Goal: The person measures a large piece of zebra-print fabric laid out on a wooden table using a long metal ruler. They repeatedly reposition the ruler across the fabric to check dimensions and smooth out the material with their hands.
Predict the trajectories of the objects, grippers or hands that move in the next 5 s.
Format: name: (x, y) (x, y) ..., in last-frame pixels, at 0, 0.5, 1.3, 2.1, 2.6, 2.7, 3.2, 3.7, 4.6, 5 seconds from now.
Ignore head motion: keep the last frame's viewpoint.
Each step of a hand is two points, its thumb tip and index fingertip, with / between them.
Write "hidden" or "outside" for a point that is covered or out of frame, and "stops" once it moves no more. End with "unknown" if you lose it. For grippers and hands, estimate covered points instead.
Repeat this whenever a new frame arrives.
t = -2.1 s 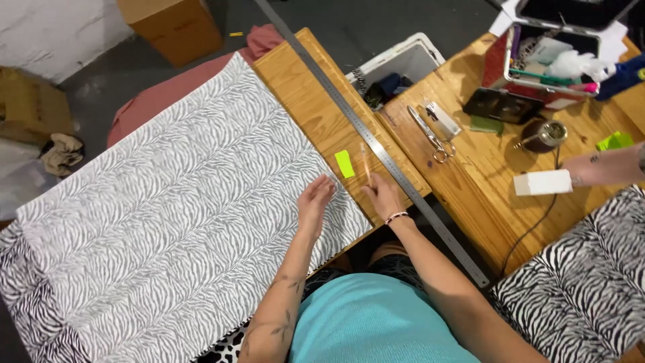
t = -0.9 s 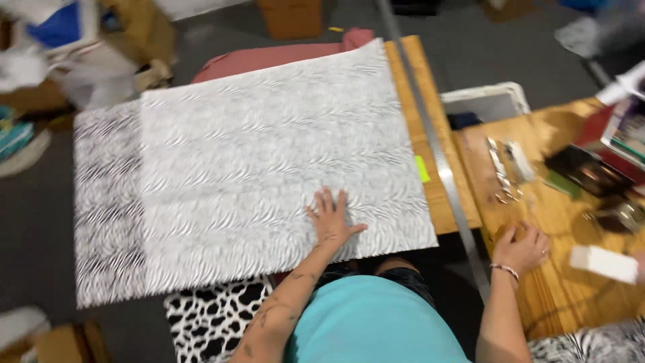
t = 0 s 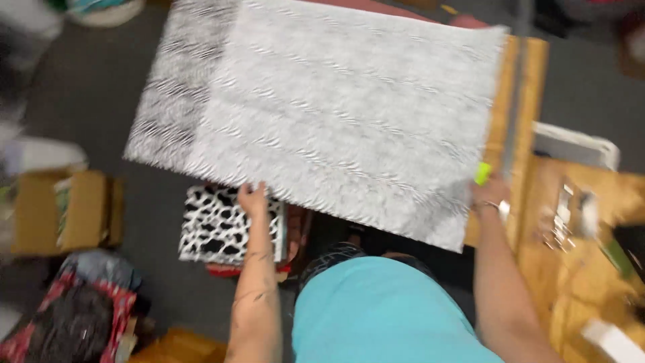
large zebra-print fabric: (322, 116) (335, 119) (296, 112) (321, 109) stops
long metal ruler: (512, 131) (512, 131) (512, 131) (524, 178) (514, 189) (513, 194) (502, 191) (548, 200) (385, 201) (387, 192)
neon yellow sticky note pad: (483, 173) (482, 173) (535, 191) (548, 206) stops
left hand: (262, 180)/(250, 181) (255, 187)/(254, 190) (269, 180)/(249, 182) (408, 190)/(394, 159) (444, 220)/(441, 214) (471, 247)/(463, 244) (485, 271)/(473, 258) (506, 287)/(499, 281) (288, 164)/(288, 171) (274, 166)/(247, 156)
right hand: (471, 182)/(490, 173) (471, 176)/(489, 190) (526, 196)/(539, 199) (492, 246)/(511, 255) (491, 252)/(496, 252) (496, 253)/(498, 253) (506, 256)/(501, 258) (527, 259)/(517, 268) (443, 217)/(463, 229) (435, 204)/(452, 208)

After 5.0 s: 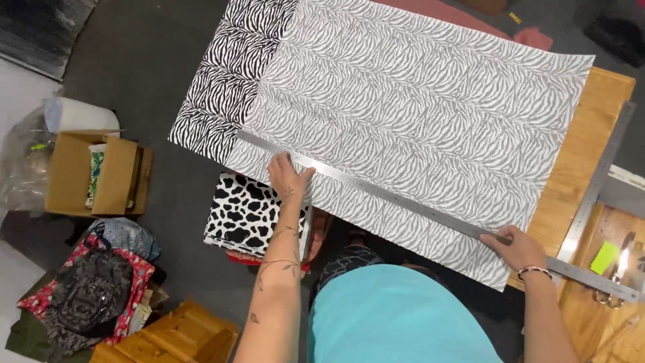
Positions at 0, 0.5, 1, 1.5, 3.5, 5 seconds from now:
large zebra-print fabric: (383, 126) (383, 126) (383, 126) (383, 126) (366, 122) (383, 128)
long metal ruler: (428, 212) (409, 204) (390, 197) (392, 202) (413, 220) (432, 214)
left hand: (315, 168)/(288, 154) (313, 166)/(286, 147) (319, 165)/(285, 143) (272, 134)/(261, 132) (253, 100)/(246, 102) (293, 151)/(263, 136)
right hand: (481, 236)/(497, 241) (500, 241)/(512, 235) (517, 246)/(523, 241) (533, 235)/(537, 233) (519, 225)/(535, 239) (508, 227)/(517, 226)

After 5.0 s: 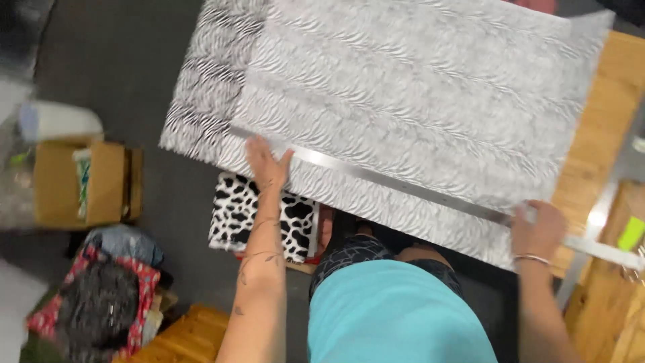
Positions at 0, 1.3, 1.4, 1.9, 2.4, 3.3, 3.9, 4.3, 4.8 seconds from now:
large zebra-print fabric: (383, 116) (359, 105) (368, 96) stops
long metal ruler: (438, 199) (403, 189) (394, 187) (418, 194) (412, 192) (412, 192) (425, 196) (442, 174) (481, 55)
left hand: (290, 149)/(256, 136) (290, 148)/(255, 135) (290, 147)/(252, 134) (454, 226)/(462, 212) (501, 223)/(520, 204) (494, 215)/(513, 201) (390, 143)/(389, 125) (329, 106)/(324, 92) (342, 23)/(320, 15)
right hand: (519, 207)/(529, 204) (524, 212)/(532, 205) (520, 194)/(521, 188) (485, 188)/(494, 171) (507, 162)/(524, 136) (557, 87)/(581, 70) (517, 231)/(531, 218) (540, 196)/(539, 194) (590, 92)/(592, 89)

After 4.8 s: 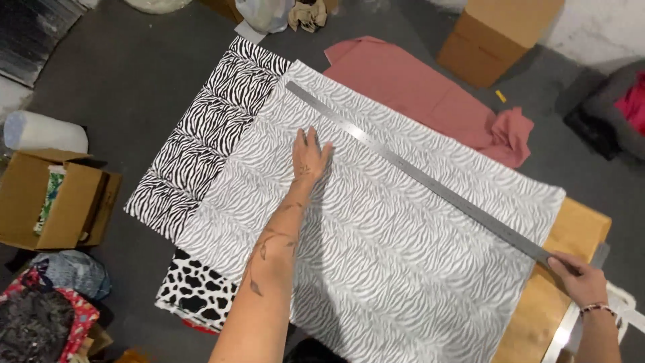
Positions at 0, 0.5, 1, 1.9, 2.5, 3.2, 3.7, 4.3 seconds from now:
large zebra-print fabric: (338, 217) (338, 217) (338, 217) (338, 217) (338, 217) (338, 217) (338, 217) (301, 187)
long metal ruler: (453, 199) (455, 180) (449, 176) (425, 165) (449, 180) (375, 219) (330, 189) (305, 170)
left hand: (329, 142)/(311, 127) (335, 120)/(303, 92) (331, 123)/(302, 95) (336, 117)/(309, 92) (367, 220)/(369, 186) (344, 241)/(339, 207) (340, 236)/(336, 206) (299, 215)/(302, 190)
right hand: (549, 260)/(552, 256) (540, 231)/(547, 226) (542, 224)/(553, 219) (565, 229)/(573, 226) (556, 255)/(563, 251) (395, 331)/(404, 319) (442, 302)/(455, 299) (376, 249)/(397, 234)

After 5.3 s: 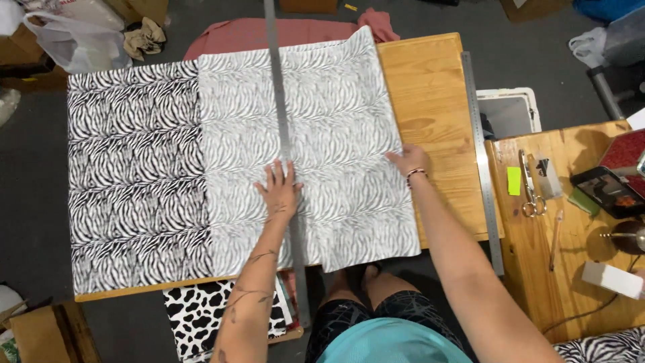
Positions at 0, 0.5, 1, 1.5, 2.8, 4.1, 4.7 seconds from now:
large zebra-print fabric: (242, 166) (286, 152) (291, 155) (298, 155) stops
long metal ruler: (285, 151) (352, 138) (367, 146) (359, 137) (314, 153) (310, 151) (309, 151)
left hand: (301, 184)/(290, 163) (369, 168)/(354, 145) (337, 209)/(320, 195) (327, 217)/(319, 200) (187, 179)/(164, 172) (195, 178)/(167, 171) (196, 179)/(167, 172)
right hand: (386, 155)/(398, 150) (453, 138)/(468, 128) (362, 197)/(381, 179) (360, 186)/(369, 173) (346, 148)/(370, 155) (351, 153)/(370, 151) (352, 151)/(368, 150)

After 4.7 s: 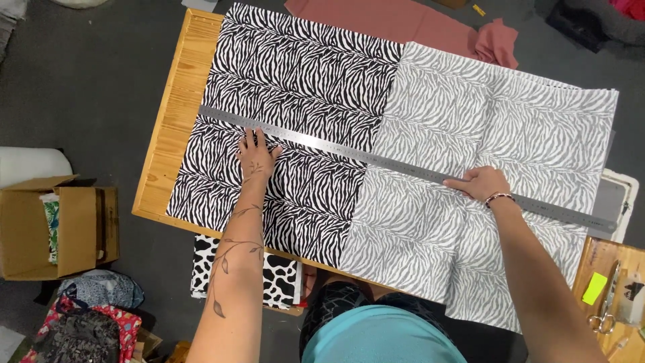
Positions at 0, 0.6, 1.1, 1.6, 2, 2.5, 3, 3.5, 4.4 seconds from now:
long metal ruler: (403, 167) (399, 166) (401, 168) (399, 165) (393, 164) stops
left hand: (281, 147)/(258, 129) (281, 147)/(258, 129) (279, 146)/(258, 133) (257, 124)/(213, 111) (257, 124)/(214, 110) (257, 123)/(213, 110) (241, 124)/(200, 115) (224, 191)/(189, 177) (218, 190)/(190, 178)

